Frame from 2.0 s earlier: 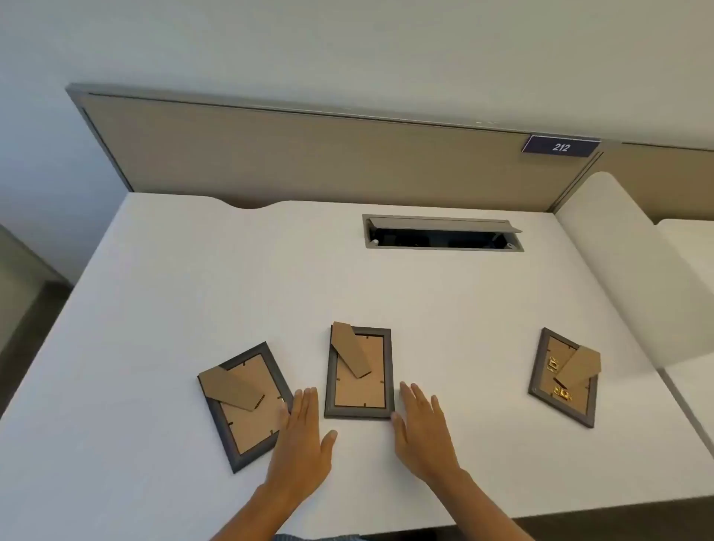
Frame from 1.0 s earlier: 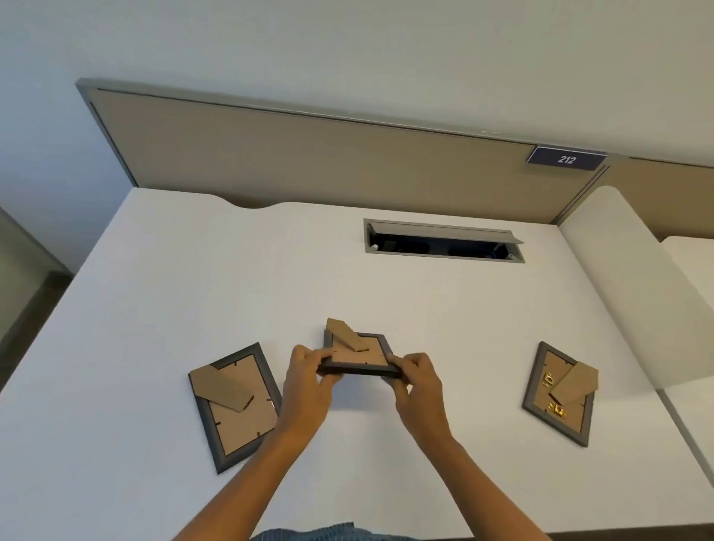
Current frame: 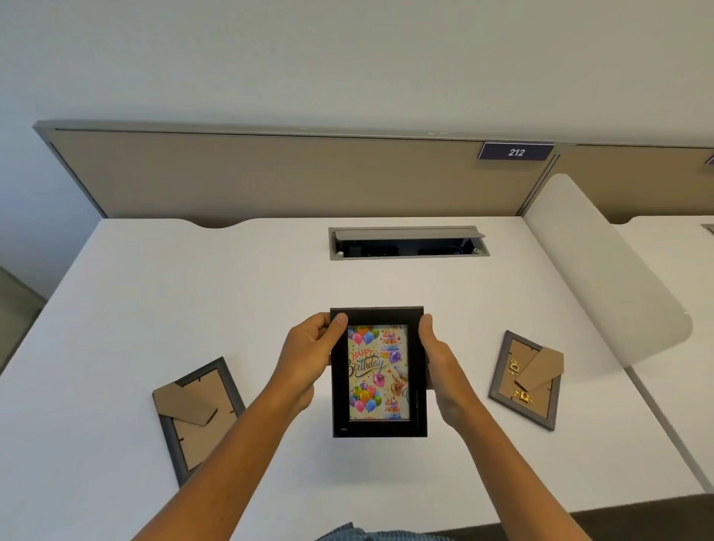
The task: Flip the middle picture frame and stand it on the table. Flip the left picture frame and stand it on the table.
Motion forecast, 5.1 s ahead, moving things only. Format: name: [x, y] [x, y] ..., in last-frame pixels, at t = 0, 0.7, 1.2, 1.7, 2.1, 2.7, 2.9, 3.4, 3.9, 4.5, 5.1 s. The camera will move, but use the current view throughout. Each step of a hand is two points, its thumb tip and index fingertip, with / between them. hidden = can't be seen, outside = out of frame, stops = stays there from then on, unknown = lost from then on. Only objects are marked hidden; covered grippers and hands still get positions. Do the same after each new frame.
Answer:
black picture frame with birthday print: [378, 371] [414, 371] stops
brown picture frame with donut print: [201, 418] [201, 418] [201, 418] [201, 418] [201, 418] [201, 418] [201, 418] [201, 418] [209, 417] [217, 402] [257, 429]
left hand: [340, 316]/[347, 318] [391, 329]/[394, 328] [395, 329]/[399, 329] [393, 331]/[398, 335] [364, 360]/[343, 339] [275, 356]/[240, 317] [236, 373]/[199, 339] [170, 463]/[155, 446] [204, 485]/[178, 448] [167, 397]/[166, 401] [193, 371]/[216, 377]
right hand: [426, 319]/[387, 334] [469, 336]/[423, 346] [466, 341]/[426, 351] [465, 341]/[422, 352] [474, 358]/[456, 359] [402, 321]/[417, 281] [331, 341]/[338, 299] [239, 431]/[252, 400] [238, 452]/[249, 408] [232, 373]/[241, 369] [266, 345]/[265, 377]

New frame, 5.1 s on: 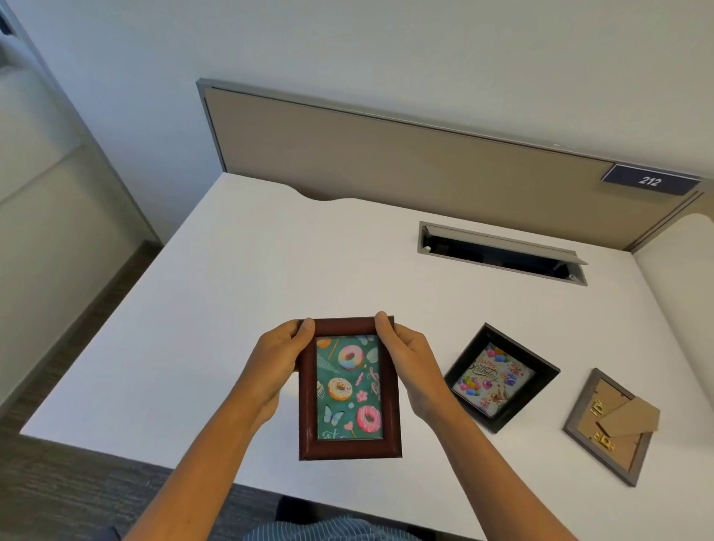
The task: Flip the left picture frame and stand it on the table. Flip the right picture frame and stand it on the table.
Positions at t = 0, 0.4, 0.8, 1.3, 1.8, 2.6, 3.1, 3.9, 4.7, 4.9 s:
brown picture frame with donut print: [348, 387] [357, 378] [356, 361] [363, 342] [366, 335] stops
black picture frame with flower pot print: [611, 425] [611, 425] [611, 425] [611, 425] [611, 425] [611, 425] [611, 425] [611, 425] [624, 421] [641, 421]
left hand: [310, 319]/[325, 330] [326, 317]/[338, 321] [330, 312]/[340, 315] [347, 296]/[356, 295] [354, 288]/[362, 287] [378, 283]/[357, 254] [539, 300]/[514, 243] [607, 442]/[575, 399] [597, 441]/[598, 404] [623, 425]/[620, 402]
right hand: [379, 313]/[364, 343] [407, 315]/[366, 349] [413, 317]/[368, 332] [409, 319]/[378, 325] [410, 318]/[380, 322] [429, 319]/[436, 301] [532, 311]/[559, 273] [631, 457]/[653, 453] [636, 478]/[653, 443] [669, 458]/[675, 439]

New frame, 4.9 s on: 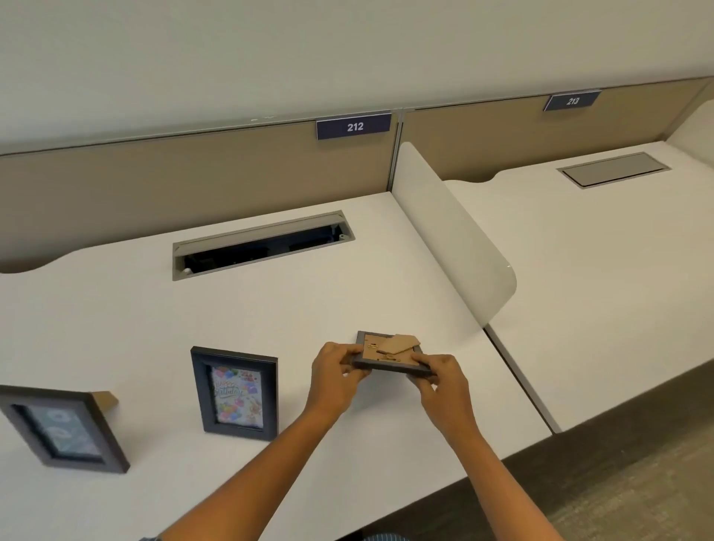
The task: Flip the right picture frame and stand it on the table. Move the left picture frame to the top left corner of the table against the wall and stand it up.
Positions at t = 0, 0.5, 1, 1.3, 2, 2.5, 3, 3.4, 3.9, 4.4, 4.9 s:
black picture frame with flower pot print: [390, 354] [380, 377] [382, 385] [383, 385] [395, 354] [397, 345] stops
left hand: [365, 372]/[360, 350] [355, 316]/[357, 324] [353, 321]/[357, 331] [355, 327]/[361, 333] [374, 315]/[380, 313] [377, 308]/[381, 306] [370, 313]/[376, 313] [373, 306]/[356, 285] [332, 275]/[303, 231] [161, 295]/[128, 251] outside
right hand: [412, 378]/[414, 357] [421, 329]/[412, 335] [431, 330]/[405, 353] [440, 330]/[396, 348] [439, 314]/[409, 332] [436, 308]/[408, 328] [431, 310]/[407, 329] [443, 302]/[442, 314] [391, 280]/[411, 247] [264, 286]/[282, 246] [69, 361]/[109, 341]

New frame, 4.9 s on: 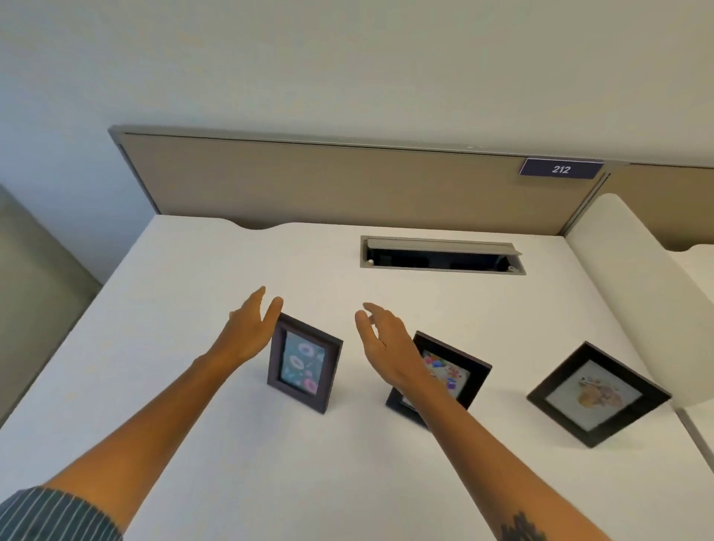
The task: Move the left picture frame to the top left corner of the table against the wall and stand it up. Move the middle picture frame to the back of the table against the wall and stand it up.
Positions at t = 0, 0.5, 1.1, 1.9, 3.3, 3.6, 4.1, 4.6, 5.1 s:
brown picture frame with donut print: [302, 363] [302, 362] [287, 340] [194, 249] [151, 220] stops
left hand: [282, 301]/[266, 288] [269, 321]/[278, 345] [252, 303]/[261, 326] [148, 226]/[164, 240] [122, 235]/[99, 225] [171, 261]/[147, 245] [298, 277]/[278, 246] [403, 313]/[391, 306] [414, 339]/[421, 356]
right hand: [360, 313]/[363, 306] [334, 320]/[317, 346] [324, 296]/[300, 319] [212, 196]/[199, 227] [196, 222]/[210, 212] [230, 247]/[245, 225] [335, 278]/[353, 253] [474, 315]/[484, 302] [502, 351]/[466, 375]

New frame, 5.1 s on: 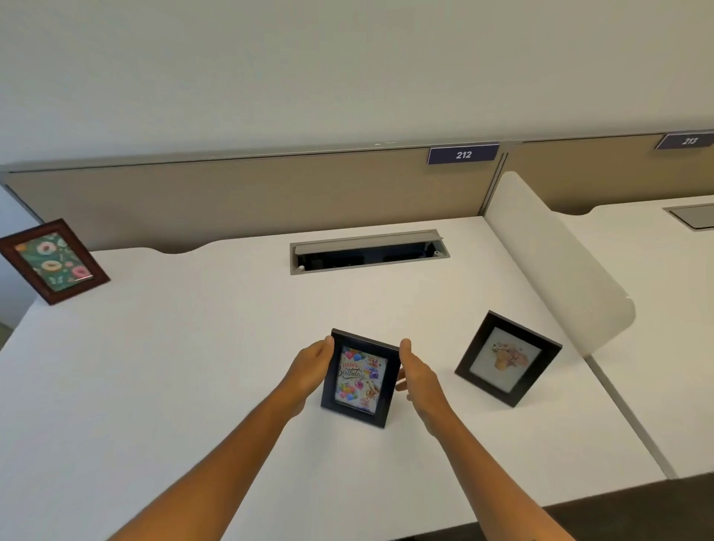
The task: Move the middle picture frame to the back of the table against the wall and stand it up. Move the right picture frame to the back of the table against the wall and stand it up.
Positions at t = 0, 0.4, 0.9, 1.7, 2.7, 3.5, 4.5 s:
black picture frame with birthday print: [360, 378] [361, 379] [351, 365] [276, 298] [260, 243] stops
left hand: [331, 337]/[342, 352] [329, 343]/[341, 356] [317, 335]/[328, 344] [238, 277]/[247, 283] [228, 223]/[233, 233] [242, 248]/[219, 235] [397, 298]/[376, 268]
right hand: [407, 334]/[384, 363] [404, 342]/[376, 359] [393, 328]/[365, 342] [300, 255]/[283, 276] [277, 206]/[269, 223] [286, 233]/[297, 223] [464, 276]/[476, 258]

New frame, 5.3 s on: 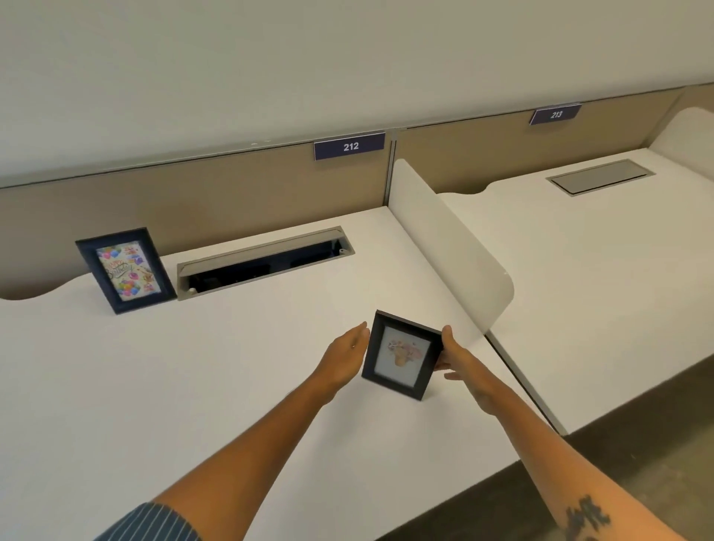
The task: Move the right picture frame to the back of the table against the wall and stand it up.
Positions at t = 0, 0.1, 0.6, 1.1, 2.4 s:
black picture frame with flower pot print: [402, 356] [402, 355] [402, 355] [395, 339] [380, 220]
left hand: [366, 330]/[367, 323] [369, 329]/[383, 324] [369, 337]/[373, 328] [362, 321]/[364, 315] [352, 228]/[359, 210]
right hand: [446, 325]/[417, 352] [445, 325]/[416, 349] [442, 324]/[411, 337] [437, 304]/[405, 319] [403, 190]/[391, 201]

